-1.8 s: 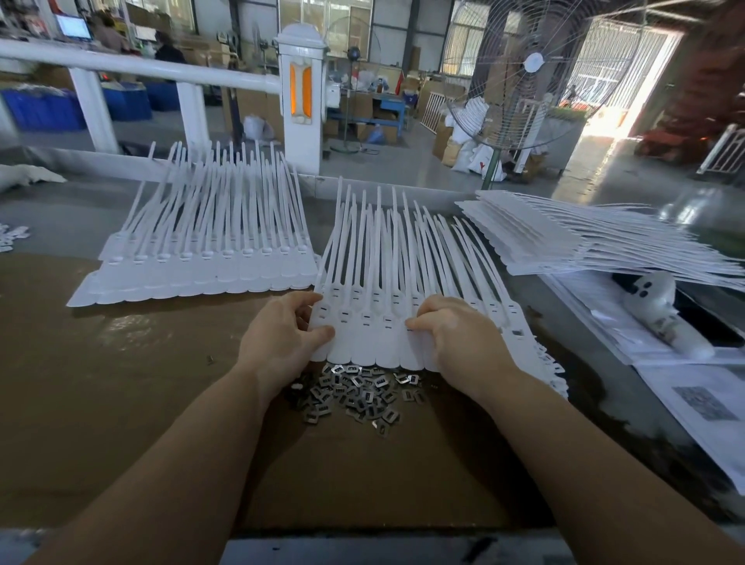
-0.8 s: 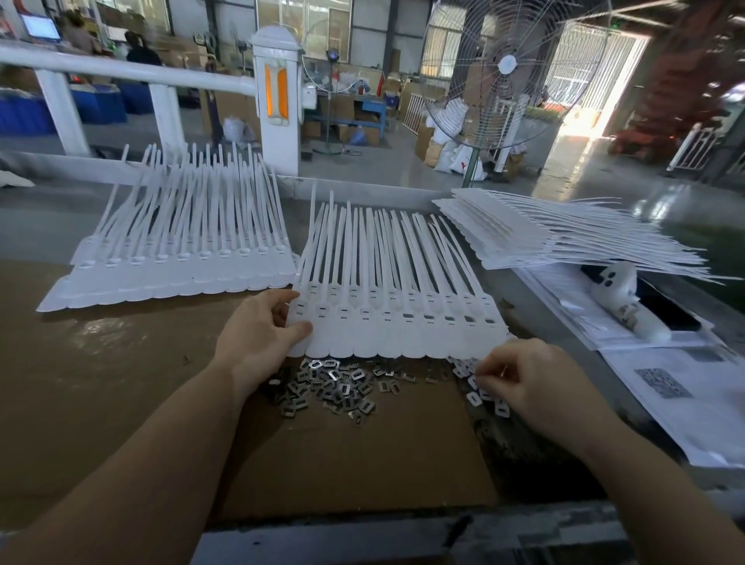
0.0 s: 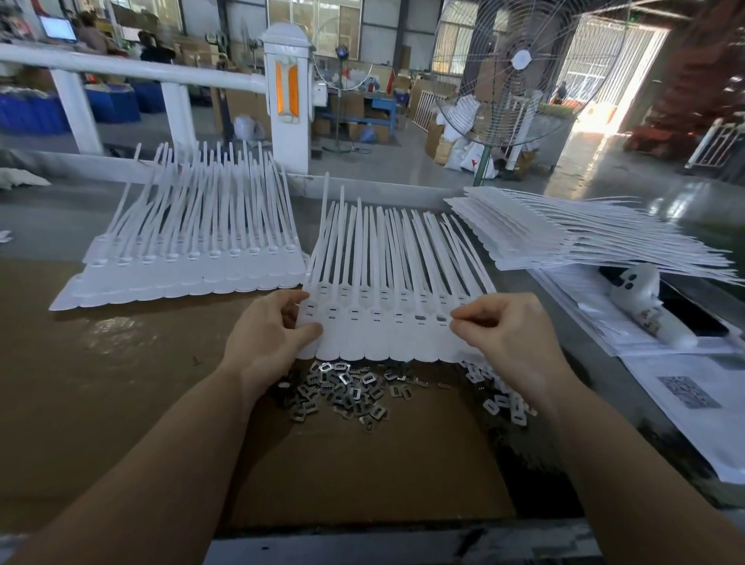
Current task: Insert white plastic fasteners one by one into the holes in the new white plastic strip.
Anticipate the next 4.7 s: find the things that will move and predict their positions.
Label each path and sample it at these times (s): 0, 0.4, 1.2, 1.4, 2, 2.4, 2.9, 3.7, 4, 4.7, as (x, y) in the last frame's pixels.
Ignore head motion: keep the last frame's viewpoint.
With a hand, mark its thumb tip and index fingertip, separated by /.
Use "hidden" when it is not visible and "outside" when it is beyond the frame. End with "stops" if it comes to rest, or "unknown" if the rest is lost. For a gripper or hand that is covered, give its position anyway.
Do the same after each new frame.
small white plastic fastener: (452, 318) (432, 304) (418, 315) stops
small white plastic fastener: hidden hidden hidden hidden hidden hidden hidden hidden (476, 385) (445, 310)
right hand: (450, 318)/(446, 312) (439, 303)/(428, 297) (419, 310)/(411, 310) (418, 310)/(412, 310) (438, 324)/(411, 313) (441, 324)/(412, 315) (470, 344)/(456, 340) (468, 372)/(466, 368) (471, 384)/(475, 384) (450, 300)/(445, 306)

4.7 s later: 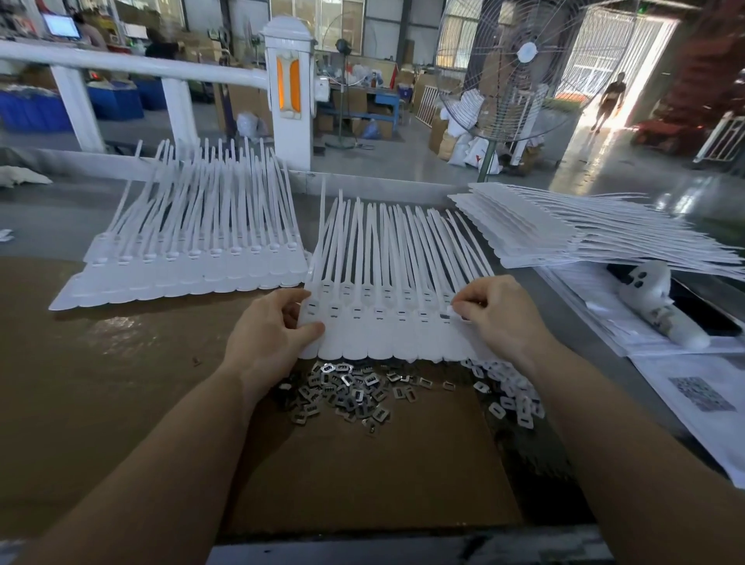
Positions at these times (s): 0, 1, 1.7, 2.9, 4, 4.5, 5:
small white plastic fastener: hidden hidden hidden hidden hidden (485, 366) (473, 308)
right hand: (455, 299)/(449, 305) (449, 301)/(443, 305) (446, 298)/(440, 303) (470, 325)/(433, 310) (461, 375)/(468, 375) (494, 357)/(472, 354) (473, 302)/(467, 302)

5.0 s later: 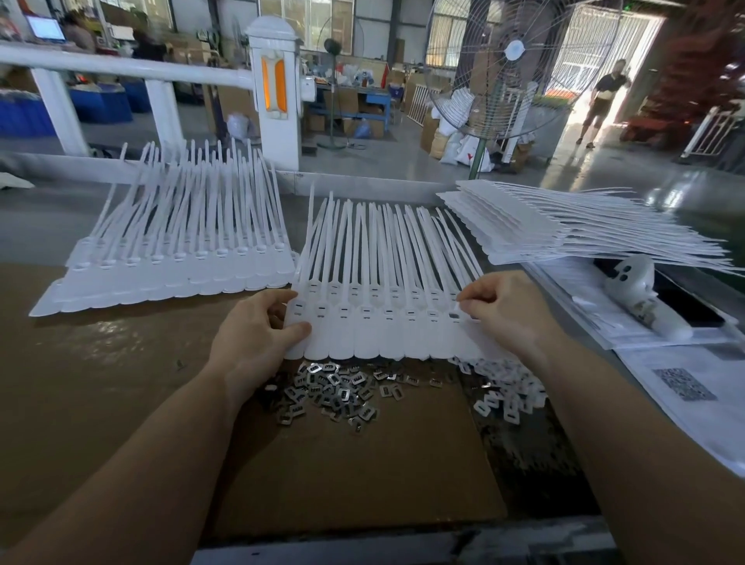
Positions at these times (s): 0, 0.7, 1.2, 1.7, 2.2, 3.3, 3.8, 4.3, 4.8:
small white plastic fastener: (459, 305) (453, 312) (452, 315) stops
small white plastic fastener: hidden hidden hidden hidden hidden (489, 307) (476, 313) (474, 316) (475, 320)
right hand: (459, 299)/(453, 299) (455, 299)/(450, 307) (455, 309)/(447, 313) (465, 314)/(447, 316) (487, 356)/(480, 354) (492, 302)/(486, 307) (482, 298)/(474, 304) (477, 308)/(469, 309) (495, 316)/(468, 316)

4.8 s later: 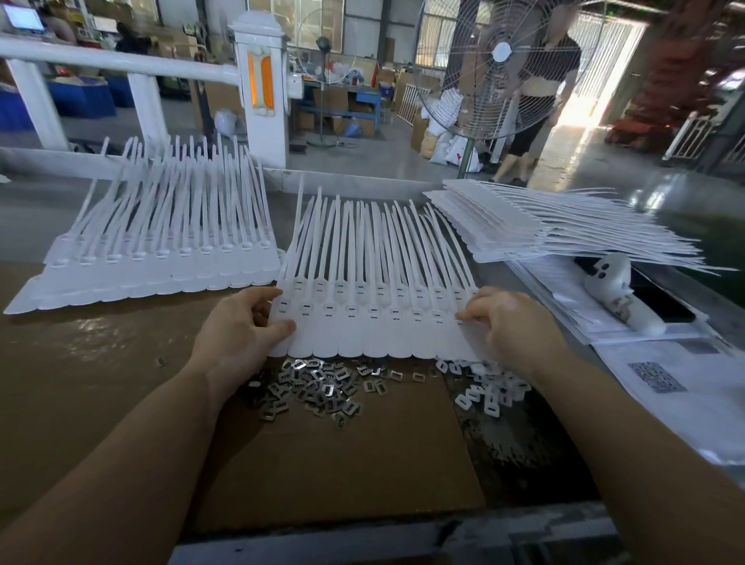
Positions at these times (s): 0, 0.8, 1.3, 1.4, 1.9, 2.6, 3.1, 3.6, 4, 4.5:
small white plastic fastener: hidden hidden hidden (472, 379) (494, 314) (479, 313) (477, 314) (480, 317) (477, 318) (482, 311)
right hand: (478, 313)/(453, 313) (477, 346)/(462, 342) (469, 382)/(459, 375) (469, 382)/(467, 381) (492, 313)/(492, 309) (481, 306)/(476, 306) (484, 308)/(475, 307) (504, 323)/(481, 313) (510, 331)/(479, 314) (530, 333)/(496, 310)

